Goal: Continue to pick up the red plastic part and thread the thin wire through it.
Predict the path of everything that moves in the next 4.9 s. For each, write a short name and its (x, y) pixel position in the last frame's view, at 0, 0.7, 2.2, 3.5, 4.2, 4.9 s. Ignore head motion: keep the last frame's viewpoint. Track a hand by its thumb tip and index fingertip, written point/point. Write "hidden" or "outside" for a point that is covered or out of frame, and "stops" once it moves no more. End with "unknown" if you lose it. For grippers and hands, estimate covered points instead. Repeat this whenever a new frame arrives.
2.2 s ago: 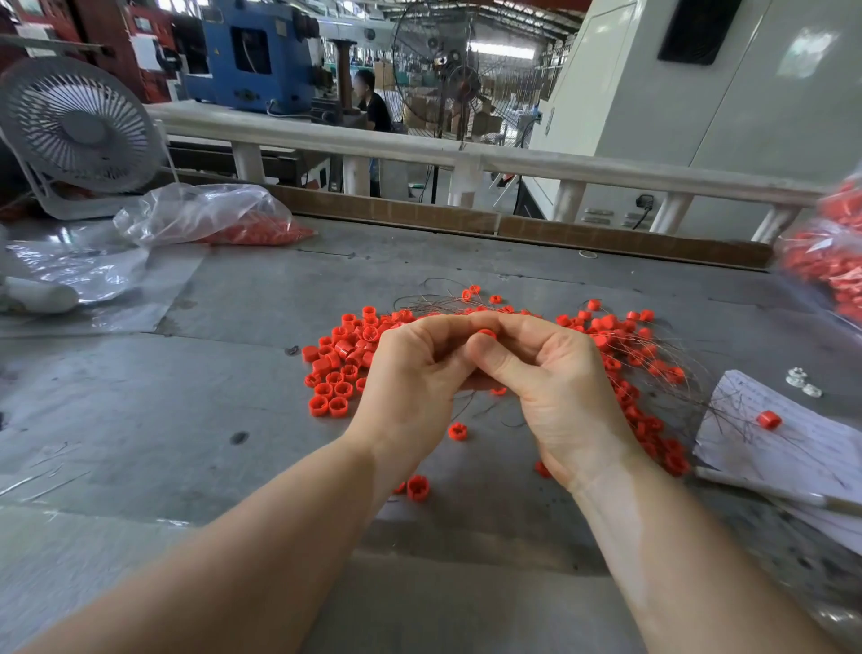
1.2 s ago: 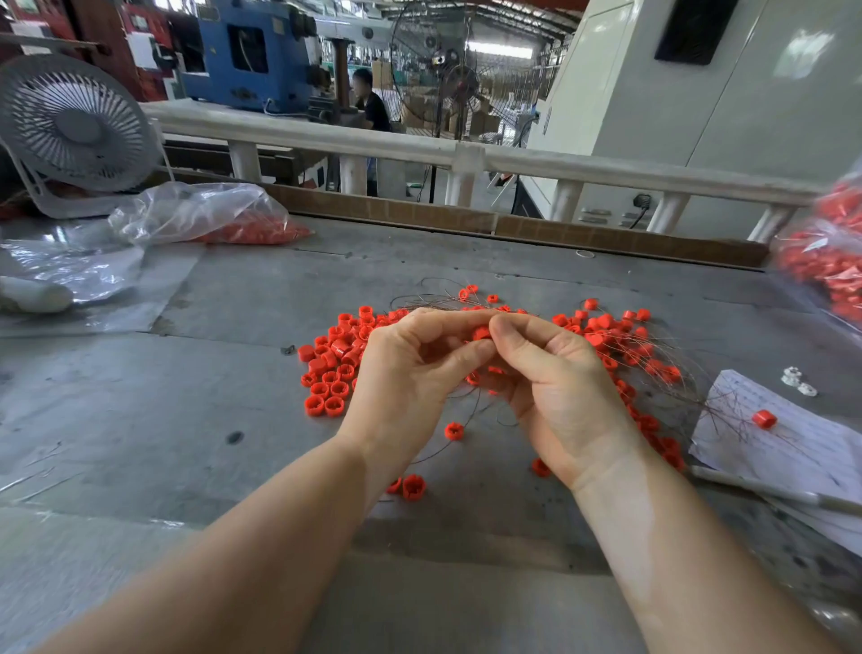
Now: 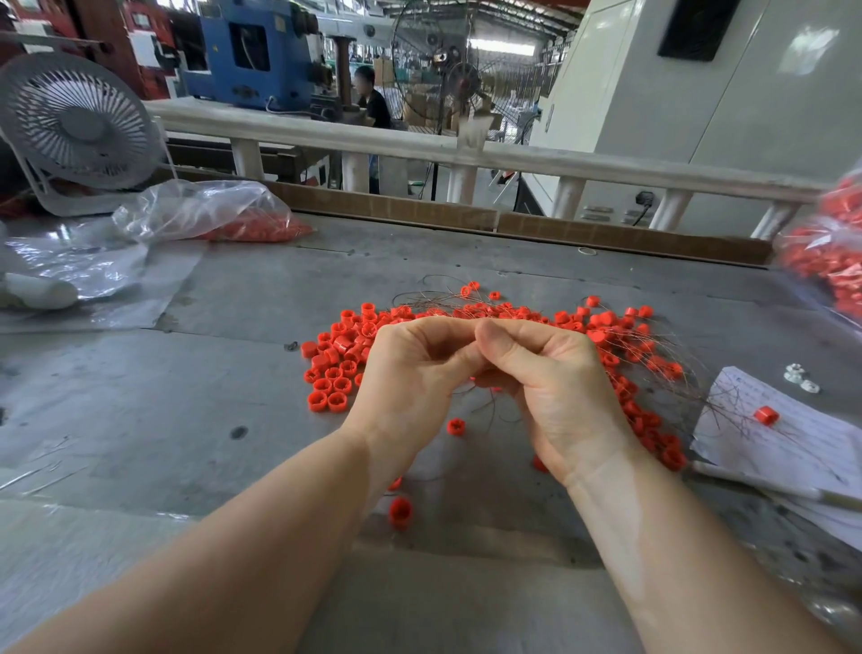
red plastic cap: (477, 328) (470, 323) (442, 317) (481, 326) hidden hidden
thin wire: (478, 405) (483, 327) (472, 354) (493, 341) (504, 413) (511, 430)
left hand: (493, 340)/(506, 332) (466, 322)/(489, 319) (437, 317)/(444, 304) (474, 330)/(492, 323) (480, 336)/(486, 330) (488, 347)/(500, 342)
right hand: (479, 329)/(456, 324) (483, 329)/(481, 314) (478, 360)/(467, 352) (477, 340)/(469, 330) (471, 321)/(477, 309) (453, 345)/(451, 337)

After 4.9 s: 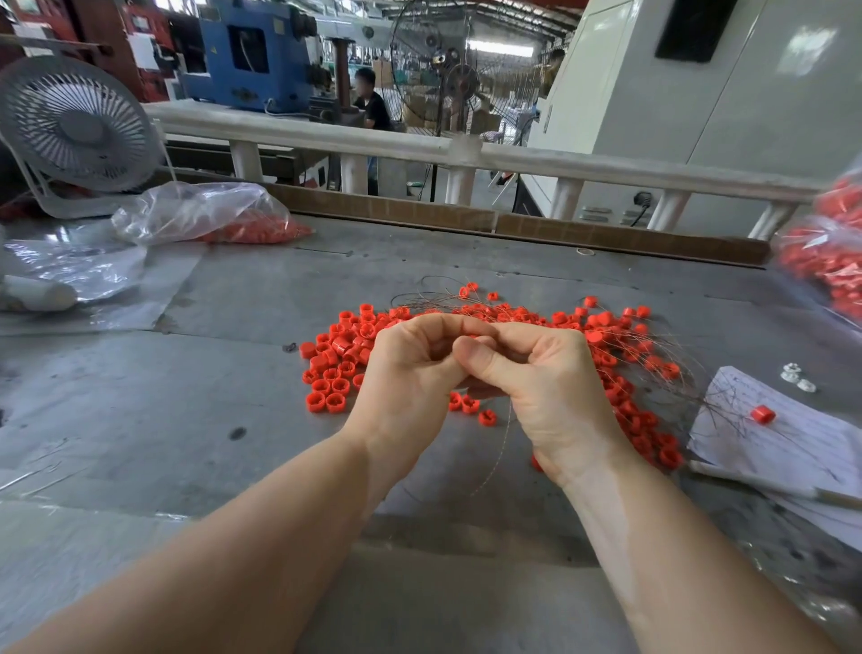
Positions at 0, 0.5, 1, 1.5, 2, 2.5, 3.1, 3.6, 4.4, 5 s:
red plastic cap: hidden (450, 324) (475, 319) (482, 318) (472, 308) (482, 320) (464, 318) (467, 321) (470, 326) (477, 331)
thin wire: (508, 429) (520, 414) (499, 312) (517, 408) (489, 313) (491, 338) hidden hidden (478, 396) (569, 440)
left hand: (485, 347)/(497, 342) (476, 321)/(479, 321) (490, 336)/(493, 312) (503, 336)/(497, 314) (484, 318)/(497, 296) (489, 330)/(502, 312) (483, 318)/(493, 314) (485, 335)/(508, 350) (493, 331)/(498, 307) (520, 345)/(492, 336)
right hand: (450, 345)/(448, 337) (473, 315)/(447, 324) (492, 316)/(477, 320) (483, 324)/(473, 326) (494, 311)/(476, 309) (487, 316)/(476, 306) (470, 329)/(471, 323) (467, 327)/(448, 317) (502, 302)/(476, 306) (487, 326)/(464, 323)

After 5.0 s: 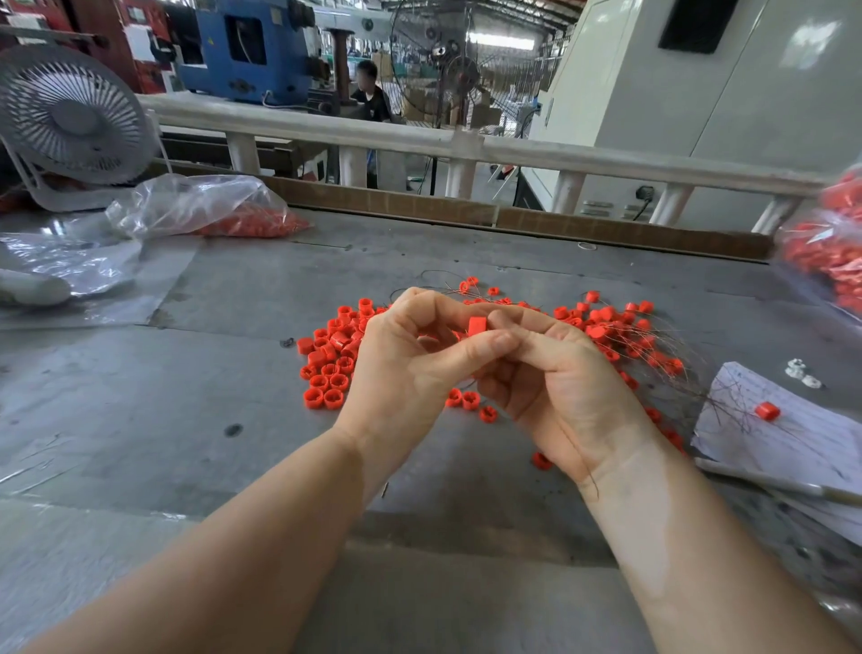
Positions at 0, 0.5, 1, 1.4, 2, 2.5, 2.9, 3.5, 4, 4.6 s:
red plastic cap: (478, 326) (501, 311) (490, 308) (485, 311) (471, 311) (463, 316) (465, 317) (479, 309) hidden hidden
thin wire: (572, 438) (574, 418) hidden hidden hidden (443, 333) (445, 334) (627, 449) hidden hidden
left hand: (522, 341)/(493, 331) (503, 325)/(507, 301) (492, 321)/(492, 306) (491, 327)/(487, 318) (467, 318)/(473, 334) (455, 339)/(457, 339) (460, 338)/(465, 345) (479, 324)/(486, 338) (471, 305)/(485, 332) (472, 314)/(475, 332)
right hand: (488, 321)/(465, 318) (510, 303)/(492, 302) (505, 309)/(491, 295) (485, 313)/(481, 297) (477, 327)/(470, 305) (464, 331)/(464, 302) (463, 329)/(464, 296) (490, 323)/(467, 305) (454, 337)/(454, 317) (450, 347)/(454, 321)

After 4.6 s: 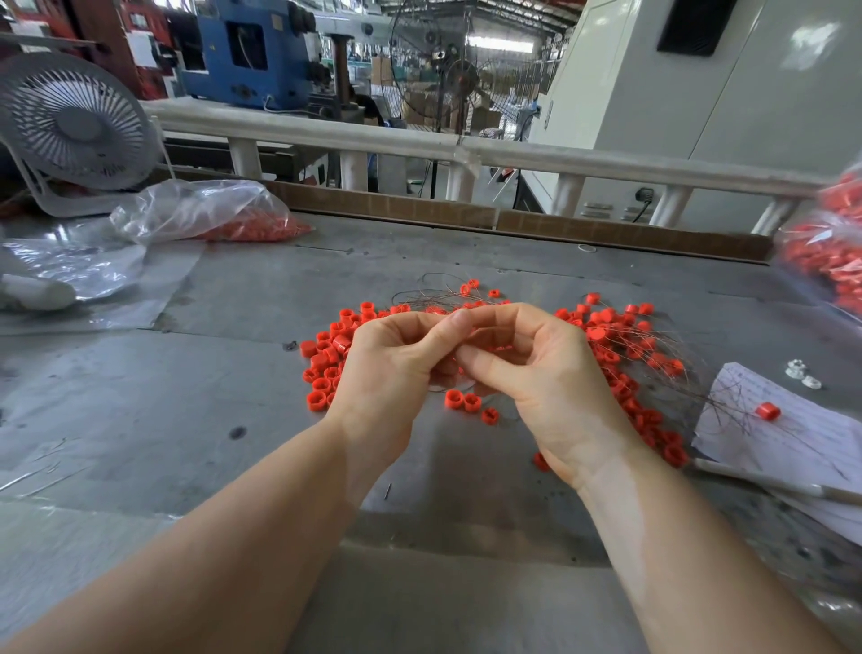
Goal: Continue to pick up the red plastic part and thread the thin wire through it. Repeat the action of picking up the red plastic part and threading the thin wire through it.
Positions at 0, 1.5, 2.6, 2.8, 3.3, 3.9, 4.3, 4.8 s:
red plastic cap: (454, 399) (454, 399) hidden hidden (475, 370) (476, 355) (477, 344) (478, 330)
thin wire: hidden hidden hidden hidden (499, 345) (489, 356) (454, 398) (486, 334)
left hand: (473, 317)/(476, 335) (454, 352)/(460, 351) (472, 383)/(466, 373) (475, 391)/(469, 378) (474, 368)/(490, 357) (487, 372)/(502, 358) (472, 347)/(490, 328) (470, 336)/(484, 319)
right hand: (452, 349)/(456, 324) (653, 322)/(651, 304) (498, 374)/(455, 327) (507, 374)/(466, 345) (513, 338)/(497, 333) (499, 342)/(477, 342) (494, 358)/(463, 315) (482, 335)/(476, 339)

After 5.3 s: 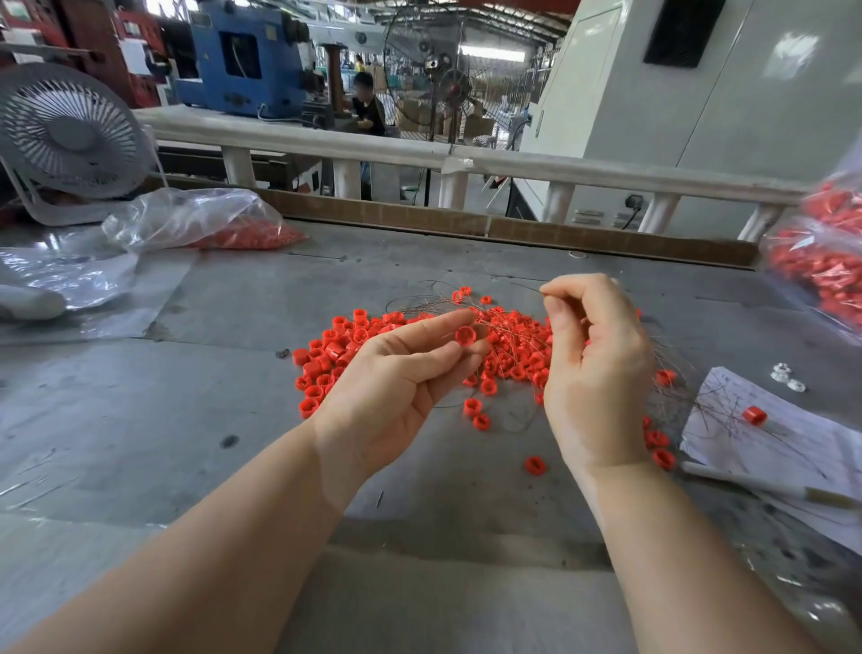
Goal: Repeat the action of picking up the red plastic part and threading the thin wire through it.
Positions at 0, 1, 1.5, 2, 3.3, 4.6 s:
red plastic cap: (466, 336) (467, 328) (466, 335) (473, 333) (462, 322) (468, 318)
thin wire: (519, 286) (480, 321) stops
left hand: (457, 350)/(480, 321) (474, 356)/(467, 329) (478, 354)/(485, 318) (469, 349)/(487, 316) (450, 332)/(471, 306) (459, 338)/(480, 304)
right hand: (557, 292)/(544, 297) (493, 322)/(482, 324) (490, 327)/(479, 330) (491, 328)/(480, 328) (484, 332)/(475, 332) (475, 330)/(479, 331)

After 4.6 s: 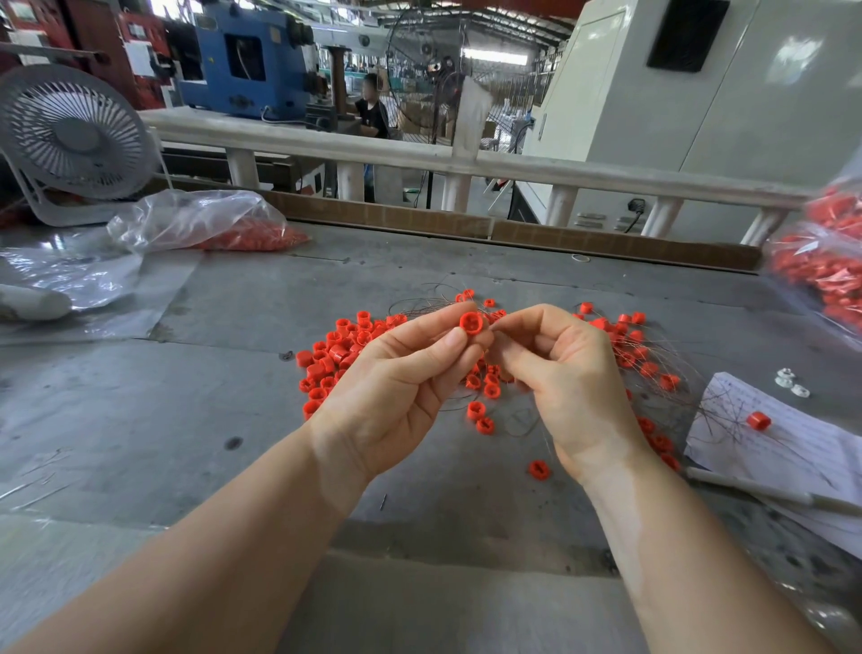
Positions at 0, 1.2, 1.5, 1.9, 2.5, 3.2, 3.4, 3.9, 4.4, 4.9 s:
red plastic cap: (473, 322) (465, 323) (465, 325) (467, 327) (468, 327) (467, 325) (469, 325) (464, 321) (460, 320) (438, 313)
thin wire: (489, 329) (482, 332) (483, 333) (483, 335) (484, 335) (483, 333) (485, 333) (483, 330) (476, 336) (442, 398)
left hand: (463, 342)/(485, 308) (457, 339)/(477, 313) (457, 340)/(473, 310) (452, 340)/(481, 316) (457, 335)/(475, 316) (458, 342)/(478, 312) (458, 345)/(479, 310) (455, 340)/(477, 306) (453, 337)/(470, 307) (430, 326)/(445, 303)
right hand: (480, 334)/(483, 335) (470, 344)/(470, 345) (471, 345)/(470, 344) (470, 343)/(470, 344) (469, 343)/(474, 345) (471, 340)/(473, 337) (469, 340)/(469, 337) (476, 347)/(463, 339) (465, 354)/(457, 345) (458, 406)/(483, 410)

